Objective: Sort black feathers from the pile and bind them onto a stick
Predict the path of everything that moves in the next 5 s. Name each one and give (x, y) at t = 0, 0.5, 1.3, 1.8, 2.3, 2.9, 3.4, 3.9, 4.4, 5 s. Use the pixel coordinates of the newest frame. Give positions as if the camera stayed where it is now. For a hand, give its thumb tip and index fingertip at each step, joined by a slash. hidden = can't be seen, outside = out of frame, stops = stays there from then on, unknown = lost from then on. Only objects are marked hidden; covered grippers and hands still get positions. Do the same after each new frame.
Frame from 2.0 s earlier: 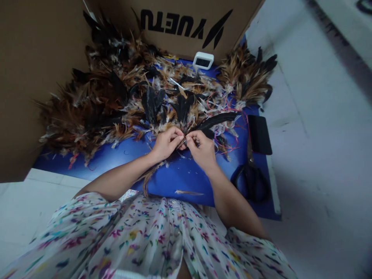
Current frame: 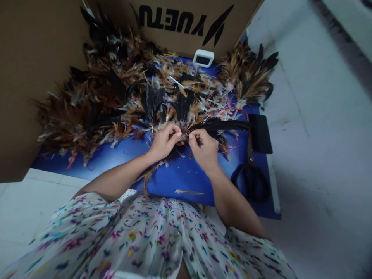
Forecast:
bunch of black and brown feathers: (210, 126) (209, 123) (197, 118) (197, 119) (191, 122) (192, 123) stops
left hand: (183, 133)/(179, 135) (184, 134)/(180, 135) (189, 139)/(184, 140) (188, 135)/(182, 137) (186, 138)/(184, 139) (185, 137)/(184, 138) (188, 137)/(183, 138) (190, 140)/(183, 140) (185, 139)/(183, 139) (187, 138)/(180, 136)

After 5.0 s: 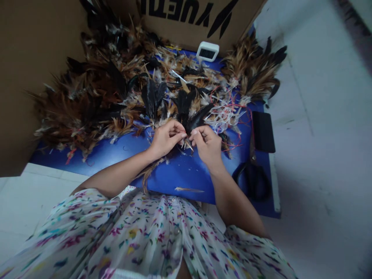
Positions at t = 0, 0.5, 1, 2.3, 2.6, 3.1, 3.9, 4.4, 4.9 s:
left hand: (189, 135)/(182, 132) (189, 132)/(181, 131) (189, 133)/(181, 131) (187, 133)/(181, 128) (187, 132)/(179, 127) (187, 131)/(183, 124) (187, 129)/(181, 129) stops
right hand: (193, 130)/(191, 135) (190, 134)/(190, 137) (188, 136)/(189, 139) (189, 135)/(188, 136) (192, 132)/(193, 134) (196, 131)/(197, 132) (191, 135)/(188, 135) (189, 135)/(187, 135) (188, 134)/(188, 135)

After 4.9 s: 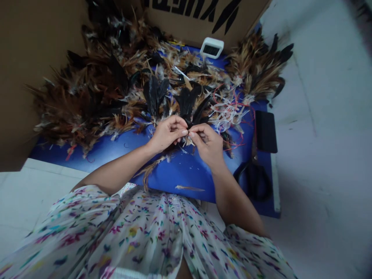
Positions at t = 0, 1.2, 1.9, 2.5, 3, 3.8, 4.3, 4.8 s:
left hand: (192, 132)/(184, 128) (192, 136)/(183, 131) (191, 139)/(185, 134) stops
right hand: (190, 132)/(190, 134) (187, 136)/(189, 135) (186, 140)/(190, 138) (187, 138)/(190, 138) (189, 133)/(190, 136) (187, 136)/(188, 137) (190, 134)/(189, 133) (191, 135)/(191, 132)

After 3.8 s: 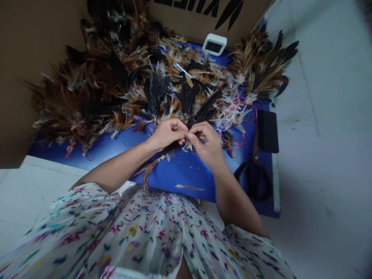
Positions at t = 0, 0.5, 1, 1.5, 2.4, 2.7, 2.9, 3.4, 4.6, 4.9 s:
bunch of black and brown feathers: (199, 117) (197, 119) (197, 121) (194, 127) (194, 127) (194, 127) stops
right hand: (189, 135)/(189, 135) (191, 133)/(190, 131) (192, 133)/(192, 131) (188, 134)/(197, 130) (191, 134)/(204, 131) (192, 133)/(205, 131) (193, 134)/(205, 131) (194, 133)/(205, 131) (192, 133)/(195, 129) (190, 134)/(190, 131)

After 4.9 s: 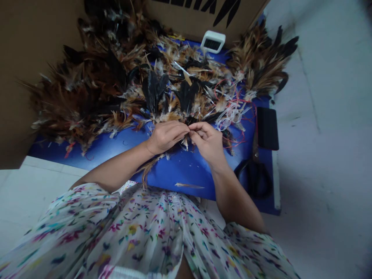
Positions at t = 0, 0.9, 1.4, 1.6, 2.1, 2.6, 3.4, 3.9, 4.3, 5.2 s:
bunch of black and brown feathers: (191, 128) (191, 128) (191, 125) (190, 125) (190, 127) (189, 128) (187, 133) (187, 133) (187, 133) (184, 131)
long brown feather: (148, 165) (148, 165) (148, 165) (148, 165) (148, 165) (148, 165) (148, 165) (149, 164) (138, 157) hidden
left hand: (187, 133)/(189, 131) (187, 135)/(190, 131) (187, 134)/(189, 134) (187, 131)/(188, 130) (189, 128)/(184, 125) (185, 122)/(181, 119) (182, 115)/(176, 112) (148, 170)/(142, 163) (134, 161)/(133, 162) (174, 129)/(170, 126)
right hand: (189, 132)/(188, 129) (188, 132)/(187, 132) (183, 134)/(186, 137) (185, 133)/(187, 135) (188, 129)/(190, 131) (188, 133)/(189, 129) (199, 121)/(195, 122) (195, 125)/(190, 125) (194, 126)/(190, 125) (189, 129)/(185, 126)

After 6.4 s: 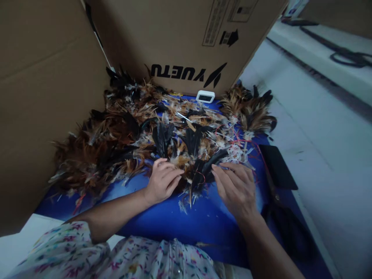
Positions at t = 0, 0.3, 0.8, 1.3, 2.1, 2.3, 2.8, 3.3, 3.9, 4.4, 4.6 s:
left hand: (178, 176)/(184, 173) (178, 178)/(186, 177) (182, 179)/(190, 181) (193, 174)/(197, 171) (189, 174)/(196, 172) (190, 177)/(197, 173) (188, 171)/(192, 161) (186, 168)/(186, 155) (188, 170)/(197, 166) (197, 181)/(211, 181) (210, 195)/(225, 193)
right hand: (215, 174)/(209, 166) (215, 176)/(209, 169) (198, 184)/(192, 177) (205, 178)/(196, 168) (196, 186)/(195, 170) (195, 185)/(194, 169) (198, 173)/(192, 165) (201, 176)/(197, 169) (252, 210)/(241, 199) unknown

